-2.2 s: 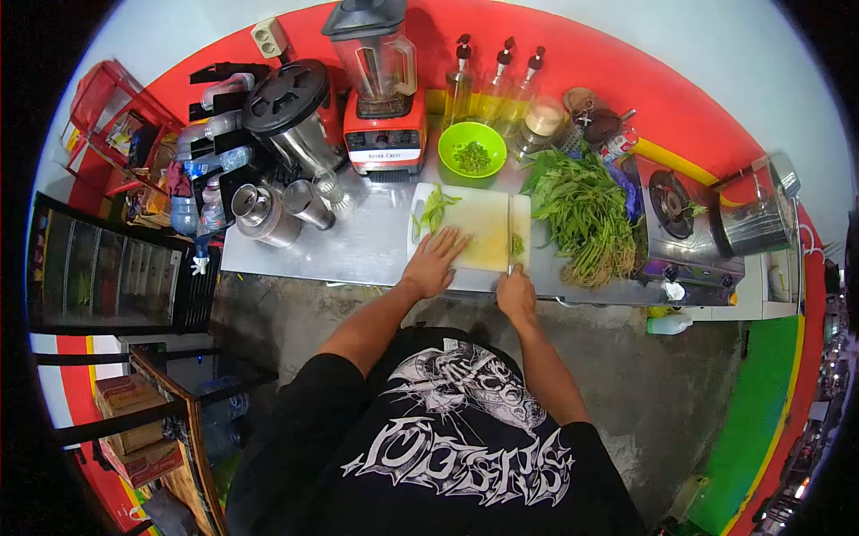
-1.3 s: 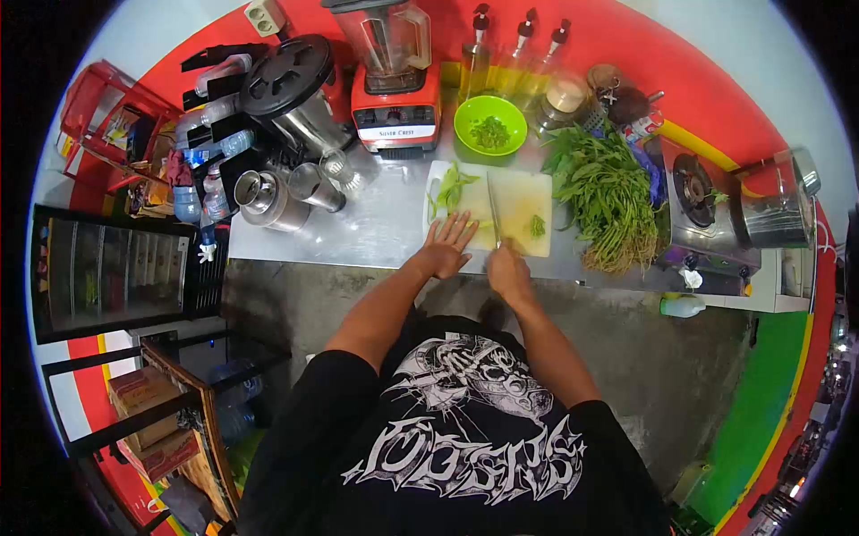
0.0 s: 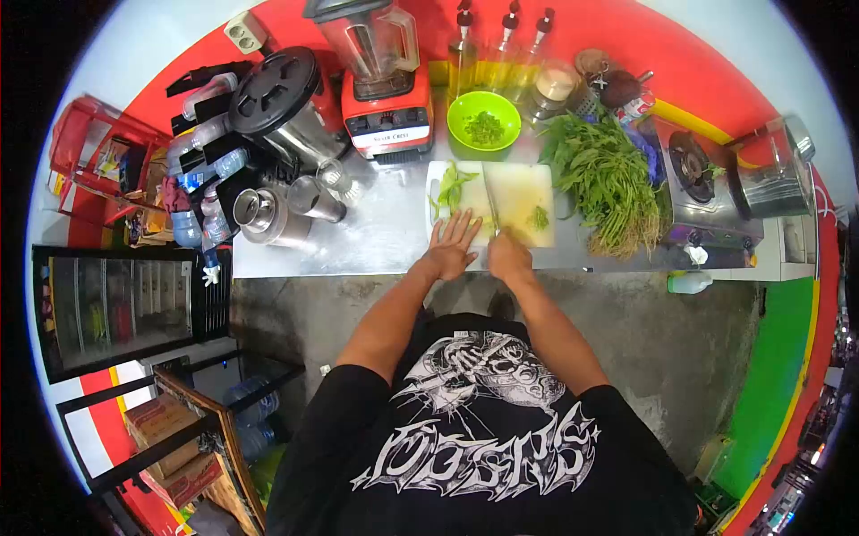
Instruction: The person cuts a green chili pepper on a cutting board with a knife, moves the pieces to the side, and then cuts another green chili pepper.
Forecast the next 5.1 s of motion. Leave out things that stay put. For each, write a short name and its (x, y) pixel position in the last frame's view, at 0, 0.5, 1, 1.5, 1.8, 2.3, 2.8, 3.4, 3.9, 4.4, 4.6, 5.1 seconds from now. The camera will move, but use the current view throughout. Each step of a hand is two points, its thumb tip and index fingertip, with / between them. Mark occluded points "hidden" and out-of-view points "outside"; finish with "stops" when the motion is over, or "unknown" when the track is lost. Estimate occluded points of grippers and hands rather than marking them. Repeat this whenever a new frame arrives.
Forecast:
steel kitchen knife: (491, 201) (489, 205) (485, 199) (485, 203) (483, 200) (482, 207) (482, 207) (531, 204) (504, 206) stops
right hand: (492, 239)/(504, 233) (489, 244)/(498, 241) (488, 233)/(499, 233) (486, 245)/(495, 238) (486, 242)/(495, 234) (481, 248)/(492, 242) (485, 251)/(493, 243) (526, 240)/(535, 237) (508, 247)/(515, 242) (507, 238)/(515, 234) (503, 240)/(511, 236) (505, 233)/(512, 235)

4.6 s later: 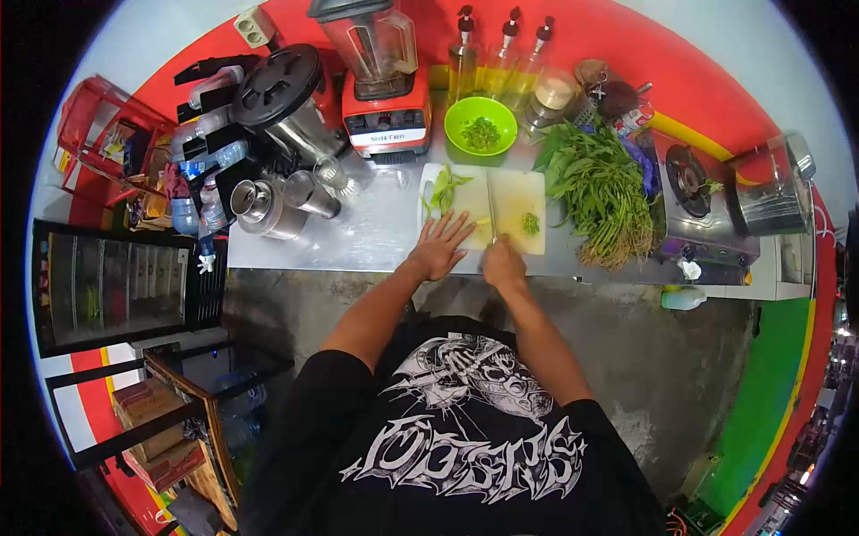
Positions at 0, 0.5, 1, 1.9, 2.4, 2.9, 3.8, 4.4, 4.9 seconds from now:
left hand: (463, 248)/(472, 220) (460, 242)/(473, 222) (470, 224)/(475, 211) (477, 219)/(476, 214) (476, 220)/(476, 215) (474, 220)/(476, 218) (471, 219)/(467, 210) (465, 215)/(465, 211) (465, 223)/(460, 215)

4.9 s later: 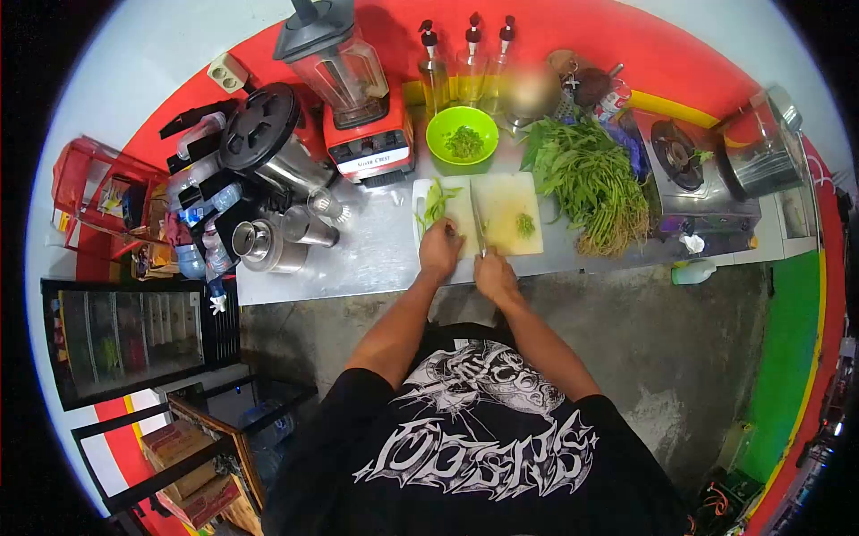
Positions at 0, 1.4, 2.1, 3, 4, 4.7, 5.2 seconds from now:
steel kitchen knife: (478, 220) (510, 217) (507, 224) (507, 218) (501, 215) (507, 223) (502, 224)
green chili pepper: hidden (437, 209) (437, 209) (437, 209) (477, 231) (495, 234) (498, 236)
left hand: (460, 233)/(454, 227) (422, 233)/(418, 232) (430, 230)/(422, 227) (412, 212)/(410, 209) (446, 229)/(443, 212) (486, 235)/(493, 229) (493, 234)/(492, 230)
right hand: (476, 253)/(488, 251) (502, 247)/(511, 252) (507, 255)/(517, 257) (510, 249)/(519, 251) (507, 238)/(513, 236) (515, 251)/(523, 250) (509, 260)/(519, 261)

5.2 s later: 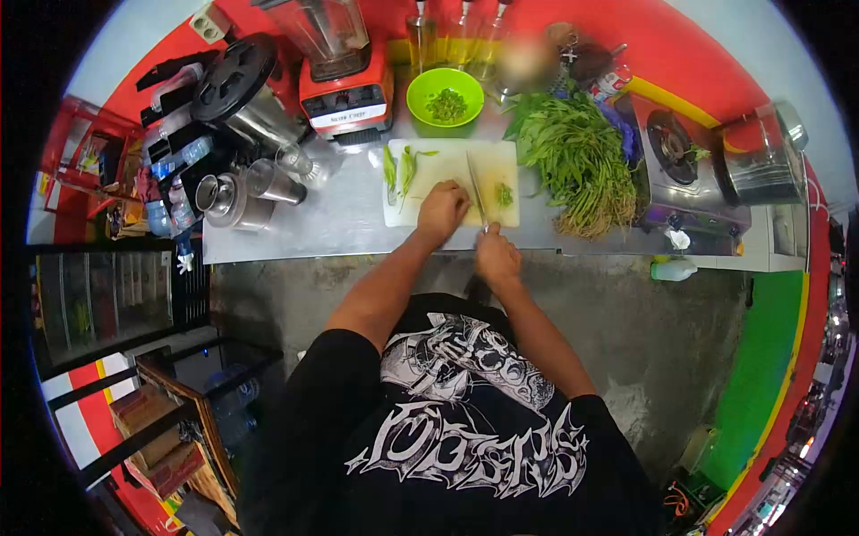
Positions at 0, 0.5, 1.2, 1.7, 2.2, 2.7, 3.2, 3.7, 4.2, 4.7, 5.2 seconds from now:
steel kitchen knife: (478, 192) (475, 189) (471, 189) (470, 189) (466, 185) (466, 184) (465, 187) (463, 190) (460, 189) (459, 186) (459, 193)
left hand: (467, 202)/(466, 197) (466, 201)/(465, 196) (462, 204)/(464, 200) (460, 203)/(462, 199) (460, 202)/(462, 198) (459, 203)/(457, 194) (458, 201)/(458, 197) (450, 202)/(455, 198) (448, 203)/(456, 199) (448, 201)/(450, 196) (445, 209)/(454, 201)
right hand: (481, 231)/(493, 233) (486, 228)/(491, 226) (477, 228)/(485, 226) (475, 231)/(485, 231) (475, 229)/(483, 225) (477, 223)/(483, 218) (473, 228)/(480, 223) (470, 230)/(477, 225) (471, 232)/(479, 224) (471, 227)/(476, 221) (468, 237)/(475, 230)

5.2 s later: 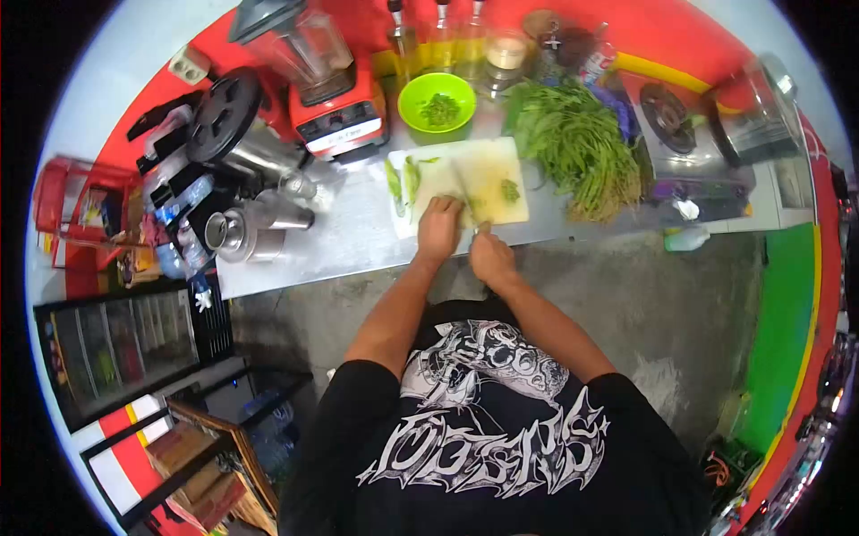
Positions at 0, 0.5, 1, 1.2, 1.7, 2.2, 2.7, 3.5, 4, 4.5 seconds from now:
steel kitchen knife: (466, 196) (459, 188) (456, 187) (459, 191) (494, 183) (468, 186) (468, 186) stops
left hand: (454, 213)/(461, 205) (453, 208)/(459, 204) (452, 207)/(456, 204) (452, 208)/(457, 203) (467, 202)/(471, 197) (466, 203)/(467, 198) (459, 201)/(465, 199) (460, 204)/(464, 199) (459, 204)/(460, 199) (453, 205)/(458, 201)
right hand: (481, 238)/(486, 230) (478, 234)/(483, 221) (470, 228)/(477, 220) (469, 229)/(477, 223) (493, 215)/(504, 217) (475, 222)/(483, 220) (474, 222)/(481, 220) (475, 225)/(481, 217) (470, 222)/(478, 214) (468, 226)/(480, 225)

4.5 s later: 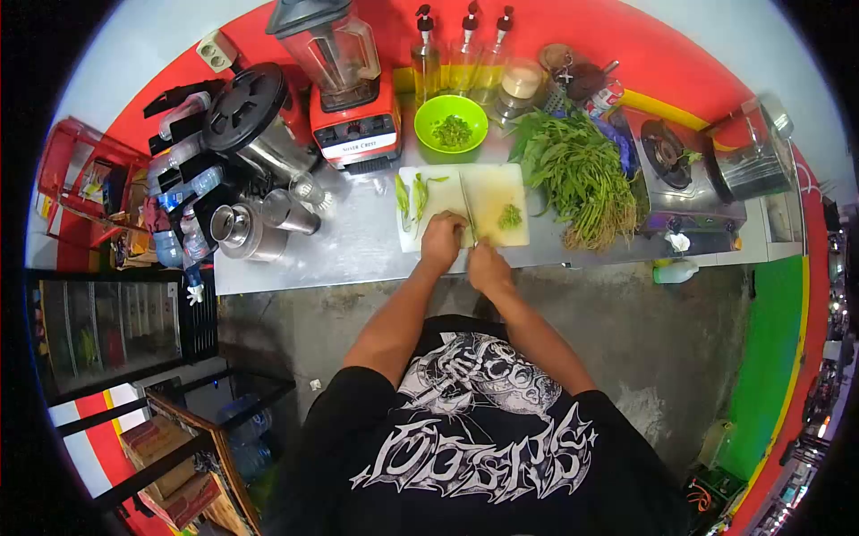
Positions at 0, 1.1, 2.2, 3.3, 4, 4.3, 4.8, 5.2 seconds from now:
steel kitchen knife: (468, 209) (463, 210) (461, 217) (459, 217) stops

